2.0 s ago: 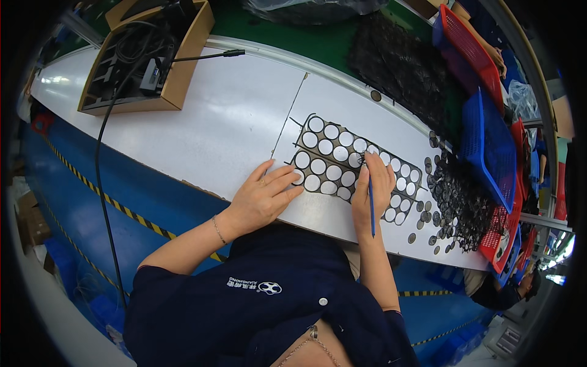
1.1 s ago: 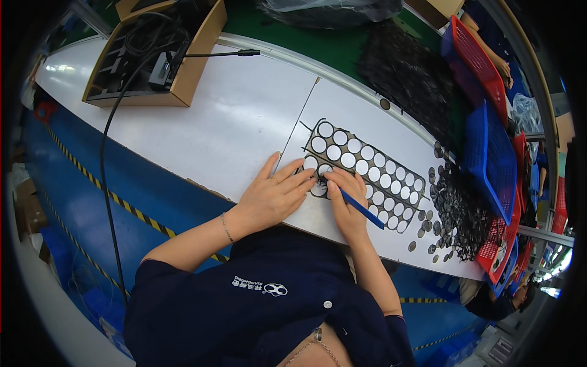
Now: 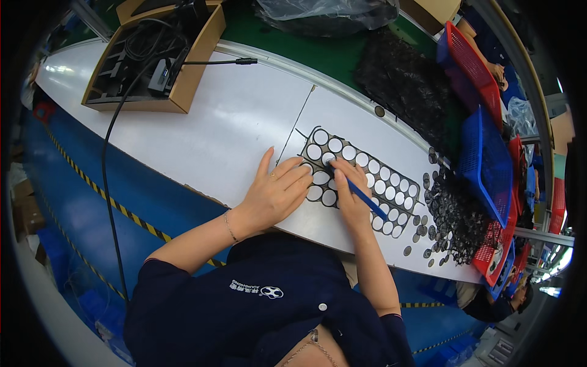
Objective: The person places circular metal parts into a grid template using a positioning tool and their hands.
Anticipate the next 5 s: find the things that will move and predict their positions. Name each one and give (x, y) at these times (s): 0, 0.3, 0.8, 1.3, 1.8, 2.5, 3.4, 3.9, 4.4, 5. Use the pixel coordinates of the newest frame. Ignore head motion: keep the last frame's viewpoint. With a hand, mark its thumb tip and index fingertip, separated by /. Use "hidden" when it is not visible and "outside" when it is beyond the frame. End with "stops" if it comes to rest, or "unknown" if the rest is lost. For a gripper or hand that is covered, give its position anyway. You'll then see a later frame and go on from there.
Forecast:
blue stick tool: (363, 196) (359, 193) (361, 193) (362, 186) (368, 178) (386, 177) (362, 192) (407, 178) (516, 186) (499, 175)
bunch of thin black rubber rings: (330, 168) (327, 166) (327, 166) (350, 150) (337, 150) (369, 145) (326, 166) (373, 147) (497, 174) hidden
right hand: (336, 174)/(333, 164) (332, 172)/(330, 164) (333, 172)/(330, 164) (348, 161)/(351, 149) (343, 156)/(337, 148) (374, 149)/(377, 139) (331, 172)/(330, 162) (391, 152)/(381, 143) (508, 163)/(505, 159) (502, 164)/(493, 156)

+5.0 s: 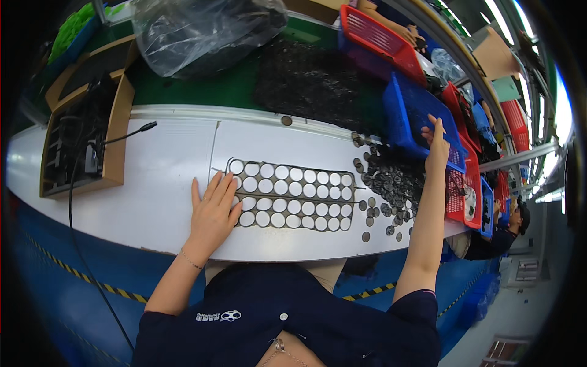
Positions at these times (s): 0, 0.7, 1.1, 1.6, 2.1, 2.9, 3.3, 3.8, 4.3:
blue stick tool: (440, 131) (274, 238) (261, 257) (292, 222) (294, 223) (297, 223) (286, 233) (289, 231) (288, 221)
bunch of thin black rubber rings: hidden hidden hidden (250, 199) (251, 203) (253, 209) (245, 214) (252, 210) (250, 206)
left hand: (236, 204)/(233, 181) (222, 234)/(228, 226) (223, 233)/(228, 227) (222, 227)/(223, 222) (234, 223)/(230, 214) (247, 213)/(249, 199) (240, 215)/(242, 200) (236, 215)/(237, 202) (226, 221)/(231, 207)
right hand: (439, 119)/(428, 116) (245, 231)/(243, 223) (242, 232)/(237, 222) (259, 209)/(254, 200) unknown

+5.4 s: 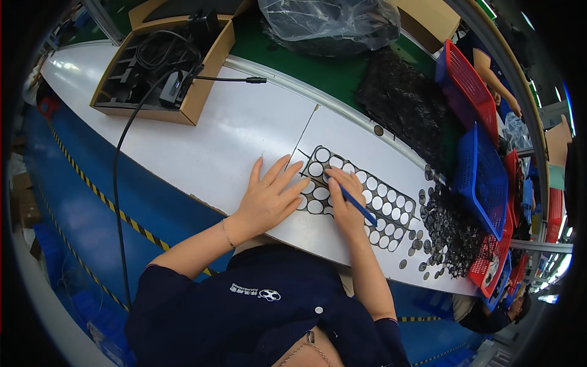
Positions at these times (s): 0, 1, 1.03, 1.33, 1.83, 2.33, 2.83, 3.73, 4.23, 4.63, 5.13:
blue stick tool: (354, 202) (361, 185) (359, 185) (358, 185) (354, 185) (443, 180) (505, 194) (483, 197) (501, 247) (497, 245) (444, 220)
black rubber grid sheet with round holes: (360, 199) (360, 199) (360, 199) (360, 199) (360, 199) (360, 199) (360, 199) (375, 210) (450, 232) (466, 242) (465, 240)
bunch of thin black rubber rings: (326, 175) (328, 160) (327, 161) (323, 158) (322, 159) (416, 146) (488, 188) hidden hidden hidden hidden
left hand: (295, 202)/(304, 185) (303, 193)/(310, 173) (306, 191)/(312, 170) (308, 190)/(311, 165) (307, 190)/(315, 166) (307, 189)/(314, 167) (298, 186)/(305, 166) (330, 195)/(339, 185) (352, 201)/(368, 190) (350, 180)/(358, 175) (346, 172)/(350, 170)
right hand: (332, 182)/(329, 173) (341, 164)/(337, 156) (337, 166)/(334, 157) (330, 169)/(325, 161) (325, 170)/(324, 161) (436, 154)/(427, 143) (496, 178)/(490, 180) (465, 186)/(459, 173) (484, 240)/(481, 234) (490, 249)/(496, 247) (433, 226)/(432, 228)

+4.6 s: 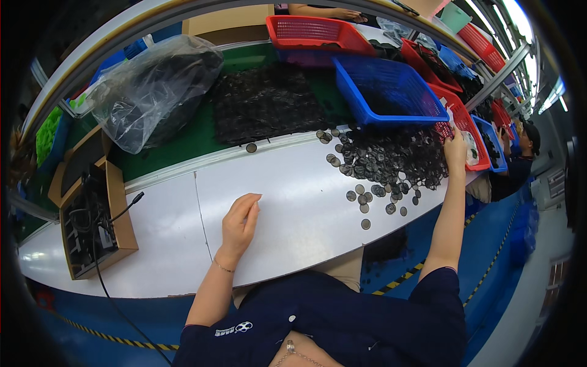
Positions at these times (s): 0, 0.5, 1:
blue stick tool: (451, 124) (381, 154) (389, 150)
right hand: (448, 134)/(452, 127) (376, 168)/(378, 169) (380, 168)/(383, 169)

